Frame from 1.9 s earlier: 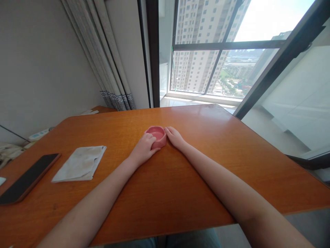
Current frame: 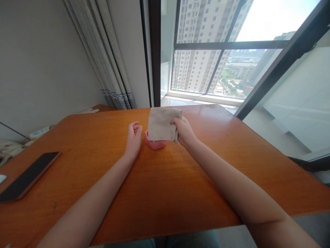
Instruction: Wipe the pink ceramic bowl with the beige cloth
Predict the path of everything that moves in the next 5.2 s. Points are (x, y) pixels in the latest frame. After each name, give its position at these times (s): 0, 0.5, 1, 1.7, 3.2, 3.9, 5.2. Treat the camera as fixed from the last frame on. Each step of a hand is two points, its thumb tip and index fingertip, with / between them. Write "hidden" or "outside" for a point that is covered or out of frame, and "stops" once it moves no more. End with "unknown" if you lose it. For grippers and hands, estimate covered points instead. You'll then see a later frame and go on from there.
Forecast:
pink ceramic bowl: (156, 143) (154, 136) (149, 132) (150, 132) (148, 132) (148, 129) (150, 131)
beige cloth: (164, 125) (162, 139) (159, 137) (156, 139) (155, 140) (156, 138) (158, 140)
left hand: (142, 126)/(140, 123) (150, 134)/(149, 132) (147, 135)/(145, 128) (149, 135)/(136, 123) (146, 137)/(140, 127) (147, 137)/(141, 128) (148, 134)/(140, 125)
right hand: (171, 120)/(168, 118) (161, 143)/(159, 144) (153, 142)/(153, 144) (154, 143)/(152, 143) (154, 144)/(153, 144) (156, 141)/(154, 141) (157, 140)/(158, 142)

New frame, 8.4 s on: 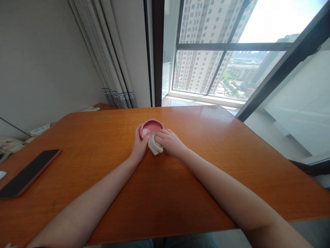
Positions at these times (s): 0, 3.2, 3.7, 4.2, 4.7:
beige cloth: (155, 143) (164, 139) (165, 140) (156, 141) (159, 136)
left hand: (149, 134)/(143, 124) (152, 133)/(154, 129) (150, 129)/(156, 128) (148, 131)/(150, 132) (147, 131)/(151, 127)

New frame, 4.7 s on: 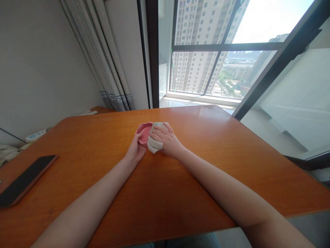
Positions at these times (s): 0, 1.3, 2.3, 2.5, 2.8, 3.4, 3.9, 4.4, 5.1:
pink ceramic bowl: (146, 134) (150, 135) (151, 138) (146, 136) (152, 134) (152, 134) (152, 139) (155, 140) (153, 136)
beige cloth: (157, 138) (162, 140) (166, 132) (165, 134) (163, 137) (165, 136) stops
right hand: (154, 140)/(151, 141) (151, 146)/(151, 148) (163, 126)/(157, 119) unknown

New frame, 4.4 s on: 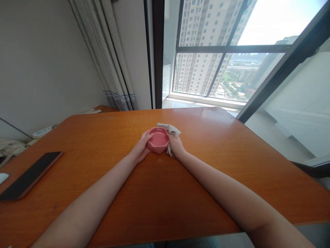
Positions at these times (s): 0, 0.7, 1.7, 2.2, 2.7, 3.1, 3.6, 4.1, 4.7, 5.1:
pink ceramic bowl: (158, 140) (156, 136) (158, 137) (157, 135) (148, 133) (156, 134) (154, 134) (150, 134) (150, 136) (152, 138)
beige cloth: (171, 134) (170, 134) (172, 132) (171, 131) (162, 141) (169, 136) (166, 141) (162, 144) (162, 142) (166, 138)
left hand: (153, 134)/(154, 129) (151, 132)/(152, 128) (154, 134)/(154, 128) (154, 134)/(156, 129) (143, 131)/(146, 126) (151, 132)/(155, 129) (148, 132)/(147, 129) (144, 132)/(144, 128) stops

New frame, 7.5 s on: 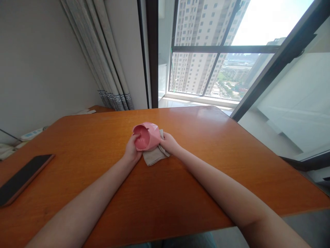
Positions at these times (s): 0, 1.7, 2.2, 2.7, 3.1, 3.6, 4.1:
pink ceramic bowl: (146, 136) hidden (199, 126) stops
beige cloth: (156, 152) (158, 144) (158, 144) (158, 144) (159, 144) (148, 140) (148, 140)
left hand: (140, 134)/(140, 131) (160, 154)/(163, 154) (163, 163)/(164, 156) (160, 157)/(162, 156) (153, 146)/(154, 144) (125, 134)/(120, 134) (133, 134)/(130, 129)

